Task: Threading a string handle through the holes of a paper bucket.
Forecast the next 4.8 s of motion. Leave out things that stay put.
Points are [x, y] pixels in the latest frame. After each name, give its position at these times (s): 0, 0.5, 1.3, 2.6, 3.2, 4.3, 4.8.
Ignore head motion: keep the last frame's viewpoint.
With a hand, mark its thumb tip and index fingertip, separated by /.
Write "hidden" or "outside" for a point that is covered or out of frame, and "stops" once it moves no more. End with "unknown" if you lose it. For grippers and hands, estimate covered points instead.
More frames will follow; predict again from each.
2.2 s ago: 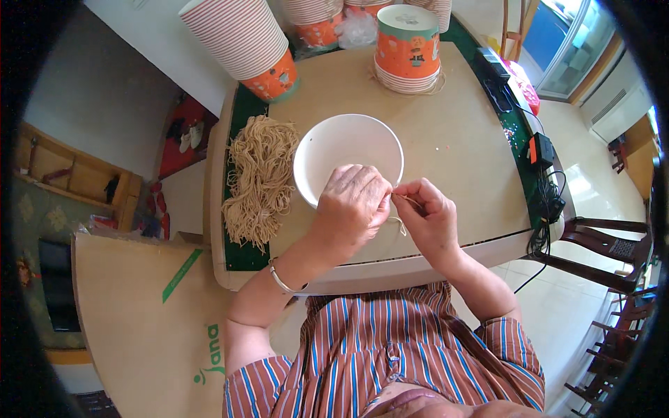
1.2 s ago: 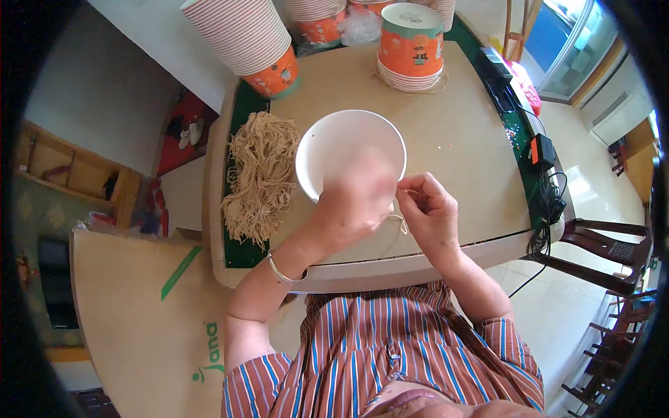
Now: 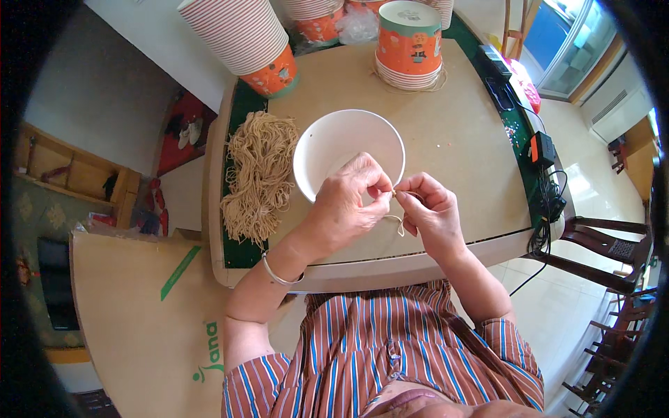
right hand: [399, 193]/[396, 191] [400, 202]/[403, 197] [397, 200]/[400, 194] [394, 206]/[400, 205] [397, 203]/[400, 197] stops

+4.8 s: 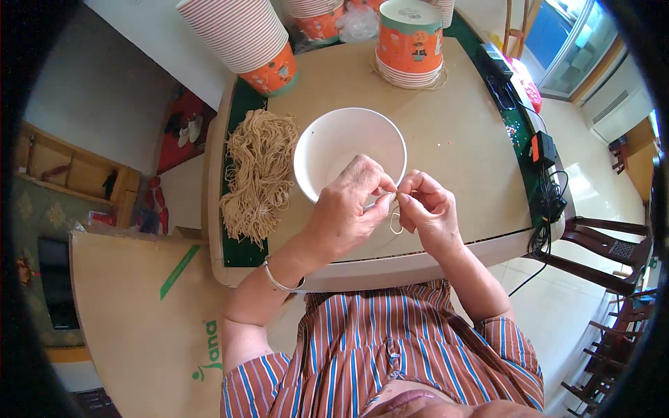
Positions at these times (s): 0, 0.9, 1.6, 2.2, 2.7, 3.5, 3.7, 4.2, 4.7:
right hand: [397, 194]/[401, 196] [393, 198]/[393, 200] [389, 199]/[388, 190] [388, 195]/[387, 188] [390, 195]/[390, 189] [386, 201]/[390, 194] [386, 201]/[389, 195] stops

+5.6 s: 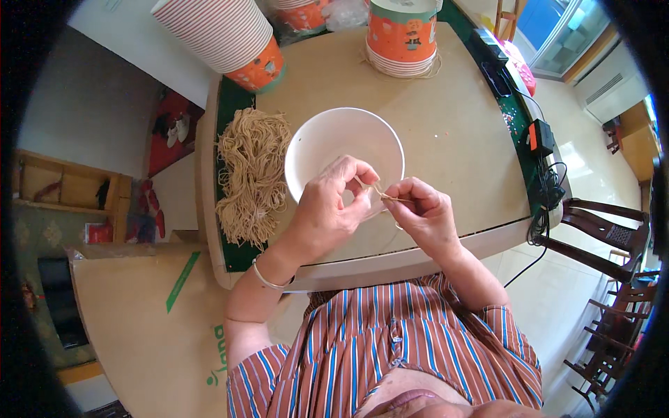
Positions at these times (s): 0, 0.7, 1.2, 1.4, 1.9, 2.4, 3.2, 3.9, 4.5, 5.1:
white paper bucket: [344, 159] [348, 158] [353, 155] [354, 155] [359, 153] [361, 153] [365, 155] [368, 155] stops
beige string handle: [385, 198] [390, 198] [393, 198] [396, 196] [401, 191] [400, 193] [405, 197] [405, 199] stops
left hand: [365, 197]/[369, 182] [372, 199]/[375, 195] [378, 197]/[381, 190] [380, 195]/[383, 188] [385, 193]/[392, 182] [394, 194]/[392, 184] [397, 198]/[398, 187] [395, 197]/[397, 189] [394, 203]/[401, 191] [393, 202]/[396, 195]
right hand: [387, 203]/[388, 198] [386, 200]/[389, 199] [403, 198]/[398, 191] [407, 199]/[406, 191] [410, 187]/[414, 184] [410, 188]/[400, 180] [420, 195]/[423, 194] [409, 205]/[412, 195] [413, 201]/[416, 198] [411, 203]/[414, 201]

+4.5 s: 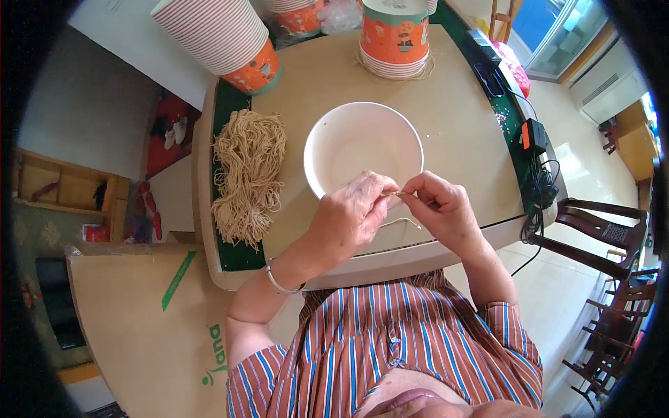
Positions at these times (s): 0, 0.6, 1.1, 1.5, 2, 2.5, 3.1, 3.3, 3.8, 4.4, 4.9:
left hand: [385, 200]/[392, 188] [385, 200]/[388, 193] [384, 201]/[387, 194] [384, 197]/[385, 192] [386, 196]/[388, 194] [393, 205]/[397, 188] [390, 205]/[391, 194] [382, 192]/[384, 188] [397, 201]/[406, 188] [389, 196]/[395, 189] [391, 202]/[392, 189]

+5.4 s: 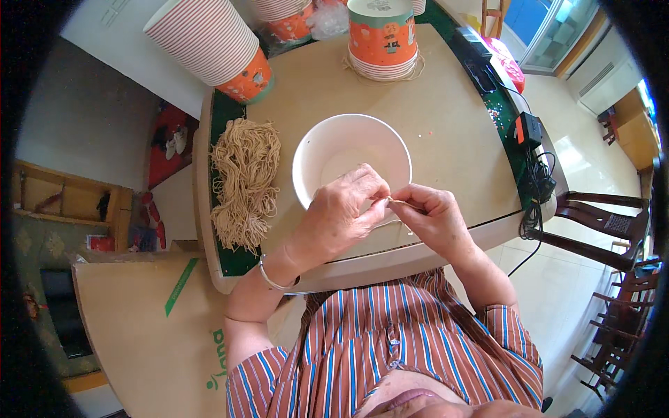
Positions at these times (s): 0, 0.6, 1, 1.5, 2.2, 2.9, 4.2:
white paper bucket: [352, 167] [353, 170] [346, 181] [346, 194] [346, 188] stops
left hand: [385, 205]/[382, 197] [371, 208]/[373, 201] [377, 212]/[373, 212] [362, 184]/[363, 176] [383, 208]/[385, 201] [388, 208]/[390, 202] [391, 215]/[392, 211]
right hand: [392, 205]/[389, 204] [392, 208]/[390, 205] [389, 209]/[386, 208] [391, 210]/[388, 212] [389, 209]/[388, 211] [408, 205]/[409, 200] [414, 204]/[410, 205]

